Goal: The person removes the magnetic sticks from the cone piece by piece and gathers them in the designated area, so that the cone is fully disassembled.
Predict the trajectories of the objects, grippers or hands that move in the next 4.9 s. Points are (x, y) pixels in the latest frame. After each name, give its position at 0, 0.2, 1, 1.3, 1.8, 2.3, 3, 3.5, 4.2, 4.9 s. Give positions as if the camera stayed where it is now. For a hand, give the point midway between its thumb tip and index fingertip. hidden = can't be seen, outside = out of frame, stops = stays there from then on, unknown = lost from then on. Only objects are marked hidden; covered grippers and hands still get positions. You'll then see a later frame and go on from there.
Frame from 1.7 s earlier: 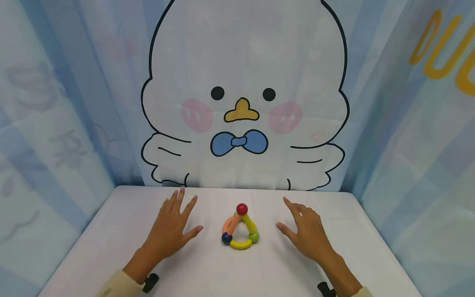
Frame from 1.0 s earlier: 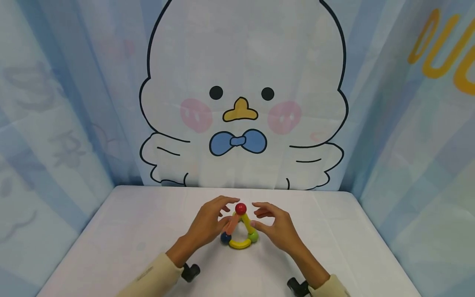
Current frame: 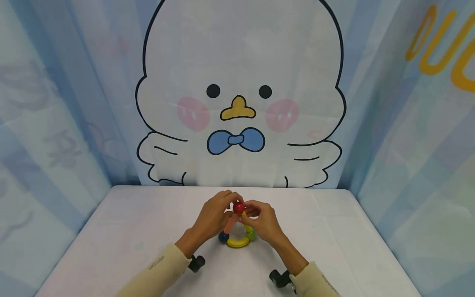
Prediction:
red magnetic ball: (238, 208) (236, 207) (219, 204) (209, 207) (190, 207) (177, 207) (171, 206) stops
left hand: (242, 208) (240, 207) (221, 205) (211, 207) (193, 207) (179, 207) (175, 207) (175, 203) (224, 209) (236, 211)

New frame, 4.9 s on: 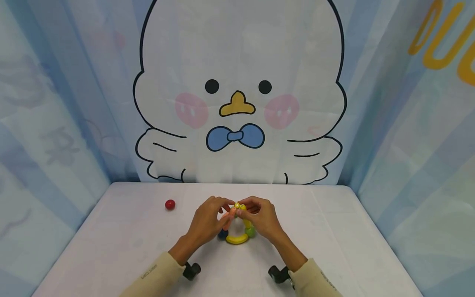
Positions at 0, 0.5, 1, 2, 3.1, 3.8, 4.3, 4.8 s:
straight peach magnetic stick: (229, 219) (228, 219) (224, 217) (210, 222) (204, 233) stops
straight yellow magnetic stick: (237, 206) (237, 206) (237, 206) (237, 206) (237, 206) (237, 206) (237, 209) (237, 217)
left hand: (236, 208) (235, 209) (228, 211) (205, 215) (197, 231) (230, 207) (237, 206) (236, 218)

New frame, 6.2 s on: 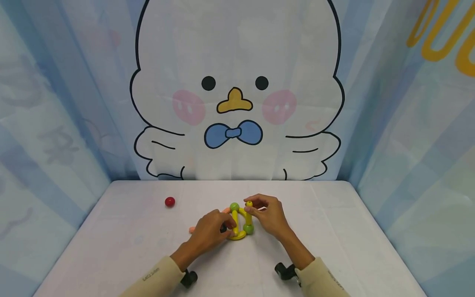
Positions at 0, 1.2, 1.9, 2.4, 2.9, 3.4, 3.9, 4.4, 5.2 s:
straight peach magnetic stick: (194, 230) (194, 230) (194, 230) (194, 230) (194, 230) (200, 229) (201, 231) (201, 232) (182, 234)
straight yellow magnetic stick: (249, 214) (264, 221) (265, 228) stops
left hand: (236, 230) (237, 230) (237, 230) (232, 228) (214, 225) (208, 228) (209, 232) (208, 232) (187, 235)
right hand: (246, 204) (272, 216) (275, 228) (268, 223) (252, 221) (230, 222) (221, 228) stops

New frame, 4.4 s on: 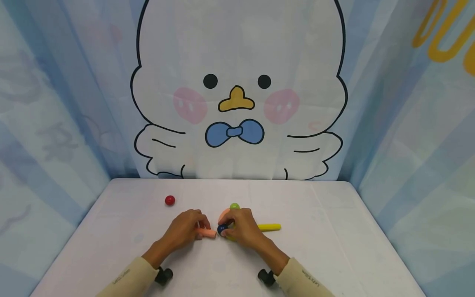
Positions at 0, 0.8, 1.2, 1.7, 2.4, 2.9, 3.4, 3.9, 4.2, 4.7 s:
straight peach magnetic stick: (203, 233) (183, 234) (170, 238) (151, 243) (143, 245) stops
left hand: (208, 232) (188, 234) (172, 237) (155, 242) (148, 243) (153, 240) (176, 232) (207, 228) (223, 229) (237, 230)
right hand: (222, 228) (222, 228) (222, 228) (222, 228) (222, 228) (222, 229) (225, 219) (235, 208) (238, 203) (236, 204)

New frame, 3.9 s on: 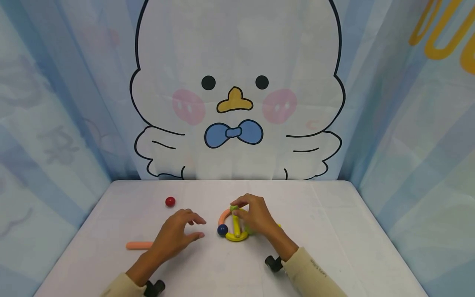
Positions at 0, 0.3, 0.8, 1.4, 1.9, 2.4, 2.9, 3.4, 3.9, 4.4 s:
straight yellow magnetic stick: (237, 225) (237, 225) (237, 223) (234, 223) (224, 219) (224, 218) (221, 218) (216, 220) (201, 224) (184, 233)
left hand: (207, 229) (223, 230) (237, 230) (235, 228) (220, 221) (222, 222) (217, 222) (210, 220) (195, 223) (177, 230)

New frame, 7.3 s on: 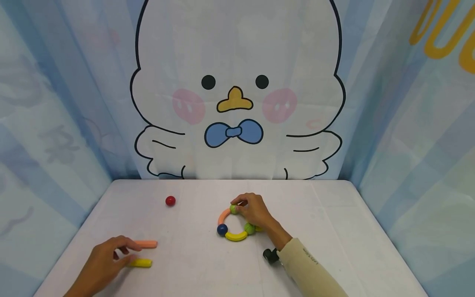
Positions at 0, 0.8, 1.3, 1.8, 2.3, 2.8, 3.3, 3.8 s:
straight yellow magnetic stick: (260, 229) (260, 229) (260, 229) (260, 229) (267, 227) (266, 228) (264, 235) (278, 235)
left hand: (141, 251) (181, 239) (205, 231) (233, 228) (249, 226) stops
right hand: (235, 205) (240, 205) (254, 212) (267, 219) (269, 226) (268, 228) (267, 234) (280, 233)

